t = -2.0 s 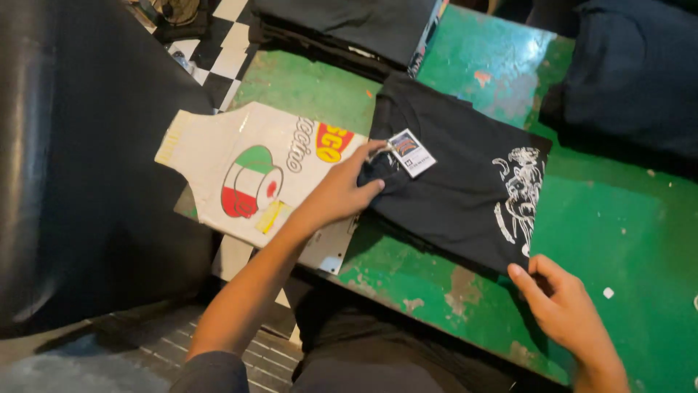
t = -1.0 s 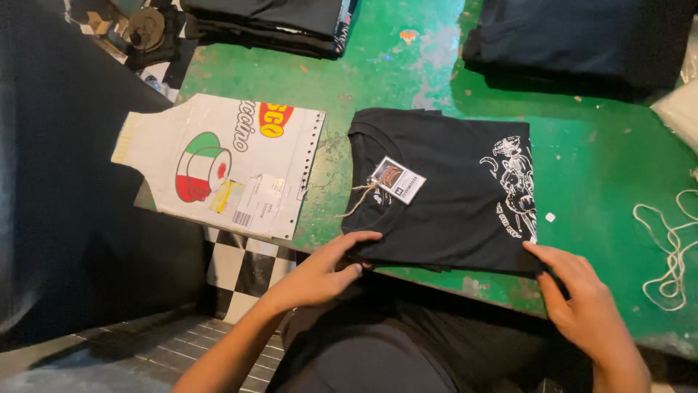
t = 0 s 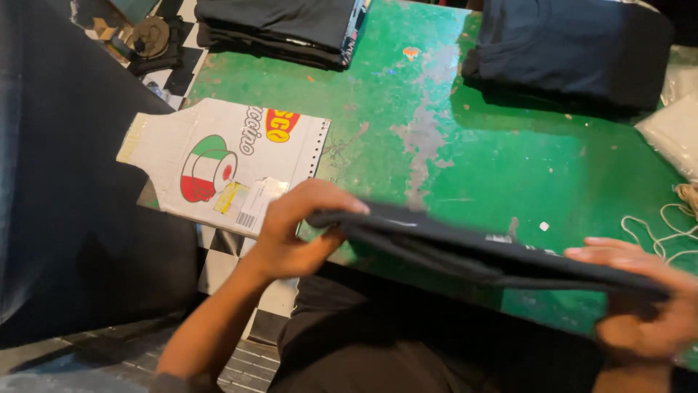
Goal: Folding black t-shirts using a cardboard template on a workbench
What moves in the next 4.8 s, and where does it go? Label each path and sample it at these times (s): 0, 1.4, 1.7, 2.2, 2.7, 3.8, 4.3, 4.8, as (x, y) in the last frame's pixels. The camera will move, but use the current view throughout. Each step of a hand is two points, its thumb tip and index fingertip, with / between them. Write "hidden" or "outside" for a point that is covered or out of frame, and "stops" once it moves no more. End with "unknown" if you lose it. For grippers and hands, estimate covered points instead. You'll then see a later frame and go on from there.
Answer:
black t-shirt with white print: (480, 253) (404, 178) (392, 177) (385, 173) (375, 176) (385, 173) (472, 195) (454, 193)
left hand: (349, 221)/(356, 205) (320, 121)/(322, 101) (297, 130)/(302, 121) (296, 118)/(298, 121) (308, 130)/(296, 115) (310, 132)/(297, 116) (308, 130)/(295, 116) (250, 129)/(244, 113)
right hand: (599, 306)/(622, 261) (478, 163)/(473, 152) (464, 166)/(459, 154) (454, 160)/(451, 140) (292, 170)/(329, 135) (432, 147)/(419, 140) (683, 222)/(652, 198) (555, 213)/(564, 189)

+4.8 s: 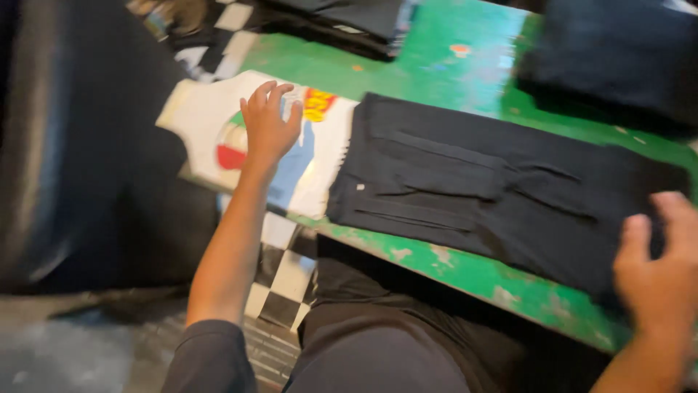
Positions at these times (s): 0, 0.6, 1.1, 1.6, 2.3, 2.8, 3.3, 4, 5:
black t-shirt with white print: (502, 194) (502, 194) (502, 194) (502, 194) (510, 190) (388, 159) (391, 155) (417, 166) (421, 177)
cardboard folding template: (267, 142) (267, 135) (202, 82) outside (433, 24) stops
left hand: (296, 108)/(291, 92) (224, 147)/(193, 141) (138, 117)/(111, 106) (342, 31)/outside (385, 151)/(369, 121) (276, 112)/(270, 89) (332, 125)/(323, 105) (329, 125)/(322, 106) (301, 114)/(304, 104)
right hand: (609, 216)/(622, 192) (280, 228)/(281, 187) (260, 157)/(233, 131) (446, 67)/(437, 34) (534, 220)/(564, 192) (405, 192)/(423, 162) (487, 168)/(491, 148) (605, 237)/(643, 221) (586, 205)/(586, 191)

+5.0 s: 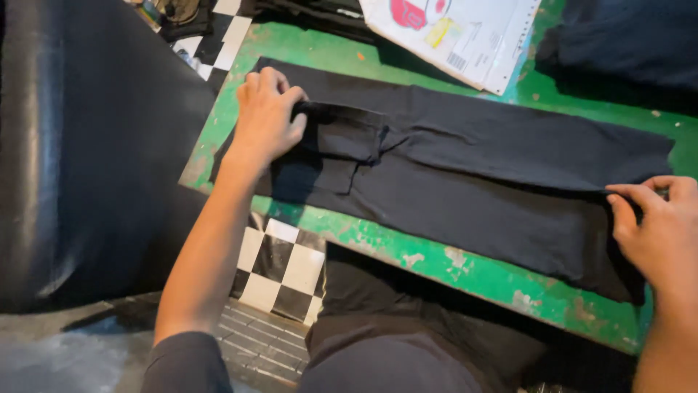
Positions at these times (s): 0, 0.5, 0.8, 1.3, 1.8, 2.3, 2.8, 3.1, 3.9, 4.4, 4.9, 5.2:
black t-shirt with white print: (431, 175) (427, 162) (424, 161) (595, 181) (409, 74) (377, 67) (403, 79) (408, 78) (400, 70) (400, 70) (517, 176) (552, 179)
cardboard folding template: (442, 22) (442, 22) outside (442, 166) (434, 150) (371, 134) (371, 134) (371, 134) (381, 172) (522, 30) (507, 46) (507, 46)
left hand: (300, 113)/(302, 102) (299, 61)/(298, 51) (305, 79)/(302, 68) (301, 10)/(300, 4) outside outside outside outside (287, 110)/(291, 69) outside (427, 176)/(430, 157) (421, 217)/(423, 221)
right hand: (613, 198)/(613, 183) (529, 111)/(543, 89) (448, 37)/(449, 6) (530, 237)/(522, 220) (444, 240)/(452, 202) (531, 132)/(533, 115) (587, 39)/(591, 27) (622, 20)/outside (474, 143)/(514, 112) (692, 21)/outside (616, 203)/(620, 192) (662, 285)/(657, 287)

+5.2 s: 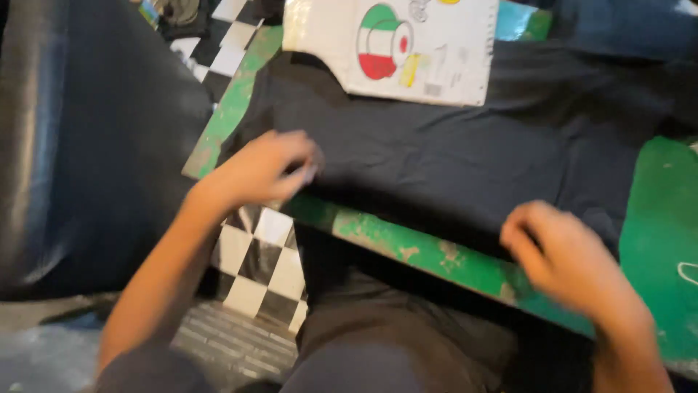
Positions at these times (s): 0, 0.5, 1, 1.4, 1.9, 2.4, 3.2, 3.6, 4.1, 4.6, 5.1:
black t-shirt with white print: (436, 158) (430, 184) (429, 181) (440, 180) stops
left hand: (309, 179)/(313, 184) (274, 200)/(255, 172) (272, 164)/(261, 148) (362, 138)/(360, 118) (431, 159)/(429, 130) (434, 160)/(431, 145) (431, 159)/(428, 149) (429, 157)/(429, 144) (429, 158)/(429, 145) (431, 158)/(429, 142) (435, 163)/(438, 143)
right hand: (507, 242)/(506, 246) (540, 314)/(562, 288) (599, 386)/(612, 390) (509, 196)/(529, 167) (453, 150)/(467, 123) (450, 152)/(468, 126) (448, 153)/(459, 154) (447, 151)/(460, 143) (446, 154)/(460, 124) (445, 153)/(453, 147) (452, 152)/(475, 120)

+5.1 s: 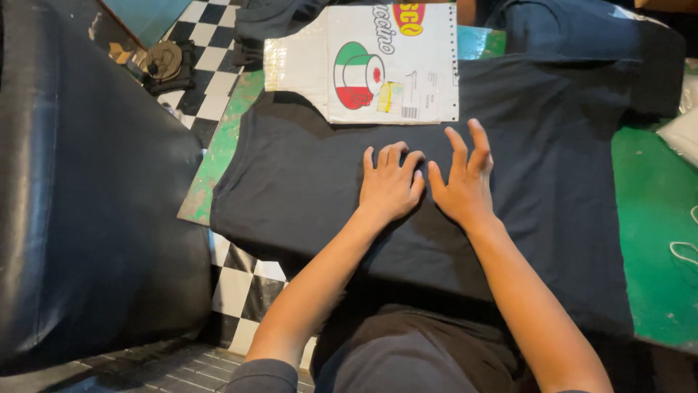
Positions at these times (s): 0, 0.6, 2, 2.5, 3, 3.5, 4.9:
left hand: (419, 176)/(419, 157) (418, 174)/(407, 141) (411, 170)/(406, 160) (411, 170)/(406, 158) (412, 173)/(405, 136) (416, 174)/(407, 160) (309, 96)/(312, 84)
right hand: (433, 164)/(448, 131) (431, 166)/(441, 161) (426, 168)/(436, 162) (429, 166)/(438, 160) (428, 172)/(444, 140) (426, 171)/(435, 146) (464, 108)/(456, 80)

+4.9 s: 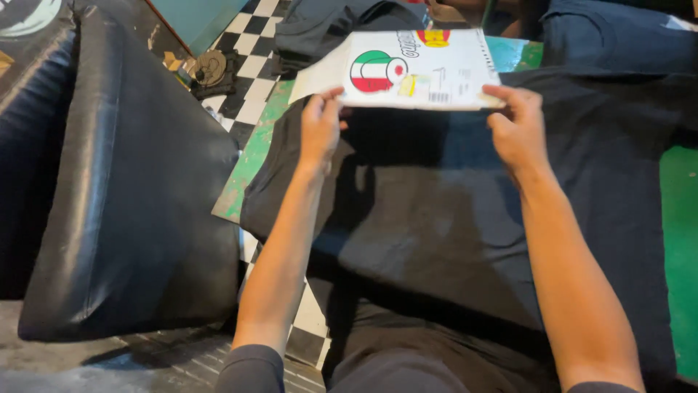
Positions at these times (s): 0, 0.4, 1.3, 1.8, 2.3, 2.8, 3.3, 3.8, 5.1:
cardboard folding template: (398, 72) (371, 113) (339, 177) (314, 173) (308, 176) stops
left hand: (339, 102)/(343, 90) (271, 96)/(264, 54) (238, 196)/(231, 186) (247, 197)/(232, 186) (231, 205)/(228, 187) (249, 197)/(228, 186) (268, 212)/(227, 182) stops
right hand: (494, 117)/(487, 89) (518, 93)/(517, 95) (393, 232)/(395, 192) (362, 226)/(367, 191) (363, 227)/(361, 197) stops

